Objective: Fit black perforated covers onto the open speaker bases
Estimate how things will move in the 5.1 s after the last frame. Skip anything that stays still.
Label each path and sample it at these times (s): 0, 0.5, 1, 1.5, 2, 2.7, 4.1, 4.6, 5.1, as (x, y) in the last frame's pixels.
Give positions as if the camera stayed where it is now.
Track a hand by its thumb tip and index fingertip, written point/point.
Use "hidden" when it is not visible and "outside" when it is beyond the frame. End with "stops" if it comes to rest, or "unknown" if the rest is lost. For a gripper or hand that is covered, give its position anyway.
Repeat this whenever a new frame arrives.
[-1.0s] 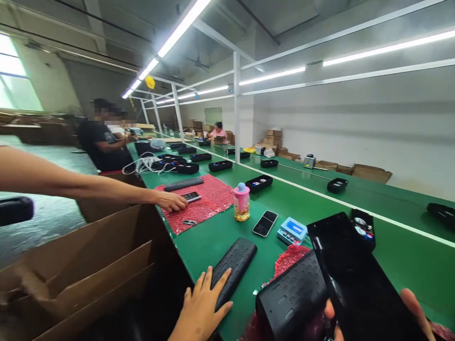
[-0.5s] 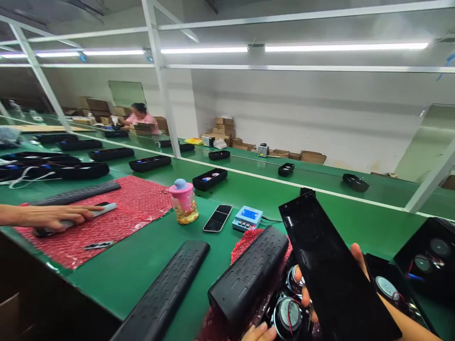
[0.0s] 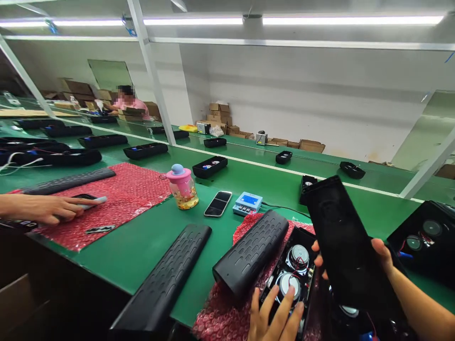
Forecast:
black perforated cover: (348, 251) (339, 254) (297, 273) (296, 279) (295, 278) (292, 277) (296, 273) stops
black speaker base: (291, 279) (290, 282) (289, 296) (295, 302) hidden hidden hidden hidden hidden
left hand: (293, 319)/(298, 309) outside/(293, 304) outside/(271, 294) outside/(272, 293) (284, 336)/(269, 287) (284, 331)/(266, 287) (284, 333)/(270, 287) stops
right hand: (376, 241)/(319, 246) (353, 245)/(321, 240) (300, 273)/(312, 260) (307, 239)/(308, 226) (306, 233)/(306, 231) stops

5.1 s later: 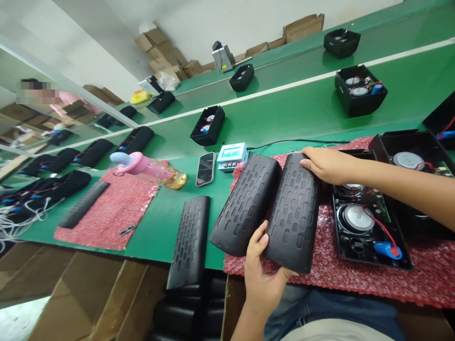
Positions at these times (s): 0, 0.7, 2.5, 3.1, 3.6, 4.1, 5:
black perforated cover: (294, 212) (293, 221) hidden hidden hidden (290, 221) (260, 215)
black perforated cover: (246, 205) (246, 205) (246, 205) (246, 205) (246, 205) (244, 194) (232, 194)
black speaker base: hidden hidden hidden hidden hidden (257, 201) (244, 199)
black speaker base: (208, 125) (208, 125) (52, 247) (107, 228) stops
black speaker base: (360, 90) (360, 90) hidden (134, 225) (134, 231) (141, 223) (141, 223)
black perforated cover: (190, 242) (190, 242) (190, 242) (190, 242) (173, 255) (176, 245) (176, 245)
left hand: (290, 264)/(266, 237) (287, 263)/(266, 238) (12, 315)/outside (93, 246)/(72, 258) (95, 224)/(72, 225) (257, 222)/(238, 196) (239, 212)/(224, 194)
right hand: (300, 162)/(301, 160) (255, 211)/(249, 170) unknown

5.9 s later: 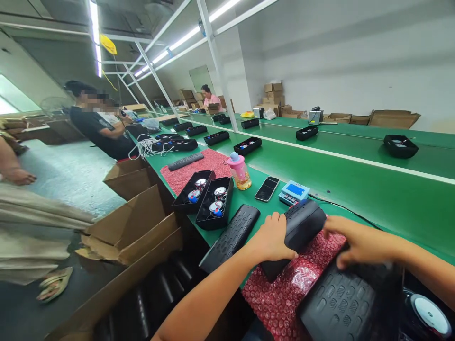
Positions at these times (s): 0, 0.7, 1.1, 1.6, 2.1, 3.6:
black perforated cover: (341, 301) (344, 295) (344, 295) (343, 297) (339, 288) (340, 281)
black perforated cover: (295, 234) (287, 238) (285, 237) (297, 229) (297, 248) (297, 248)
black speaker base: (301, 243) (292, 248) (289, 249) (306, 241) hidden hidden
left hand: (296, 260)/(285, 226) (295, 259)/(286, 225) (295, 258)/(285, 226) (300, 257)/(291, 221) outside/(349, 295) outside/(340, 289)
right hand: (341, 263)/(325, 240) (303, 235)/(292, 213) (295, 242)/(292, 214) (344, 267)/(319, 217) (381, 289)/(338, 242) (354, 305)/(337, 252)

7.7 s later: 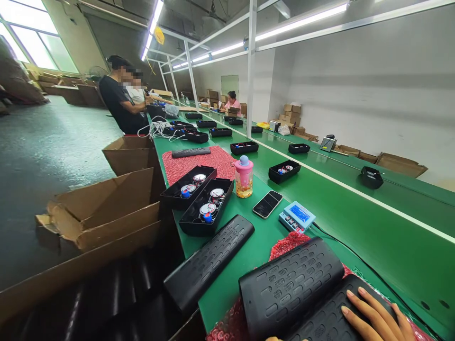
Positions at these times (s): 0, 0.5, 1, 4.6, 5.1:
black perforated cover: (291, 284) (291, 284) (291, 284) (291, 284) (328, 279)

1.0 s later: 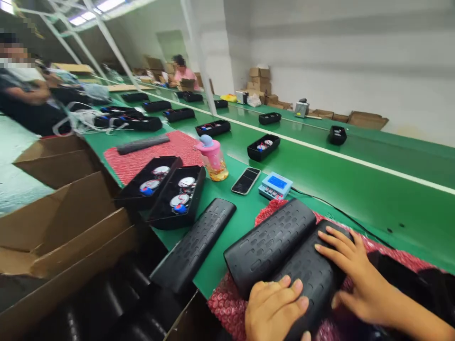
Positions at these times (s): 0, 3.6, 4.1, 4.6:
black perforated cover: (313, 275) (437, 211) stops
black perforated cover: (270, 244) (270, 244) (296, 232) hidden
left hand: (296, 319)/(304, 307) outside (285, 283)/(281, 221) unknown

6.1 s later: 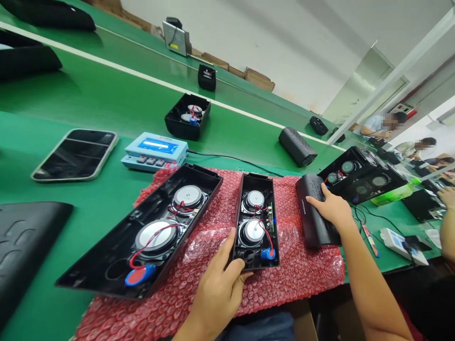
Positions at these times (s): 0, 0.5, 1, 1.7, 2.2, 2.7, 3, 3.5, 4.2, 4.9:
black perforated cover: (318, 210) (320, 211) (318, 210) (317, 209) (319, 210) (320, 211) (319, 210) (318, 210) (238, 154) (307, 137)
black speaker base: (310, 218) (311, 219) (307, 218) (301, 214) (296, 212) (295, 215) (297, 214) (301, 213) (214, 177) (315, 141)
left hand: (237, 266)/(242, 274) (238, 266)/(241, 275) (238, 267)/(241, 278) (234, 271)/(239, 281) (231, 271)/(241, 278) (233, 272)/(239, 281) (234, 273)/(239, 281) (239, 277)/(242, 256) (266, 168)/(115, 108) (318, 152)/(256, 106)
right hand: (308, 196)/(324, 185) (309, 196)/(323, 185) (309, 196)/(324, 185) (311, 197)/(326, 188) (310, 199)/(326, 187) (328, 171)/(340, 160) (317, 182)/(321, 174) (327, 191)/(318, 199) (259, 205)/(275, 132) (295, 164)/(310, 125)

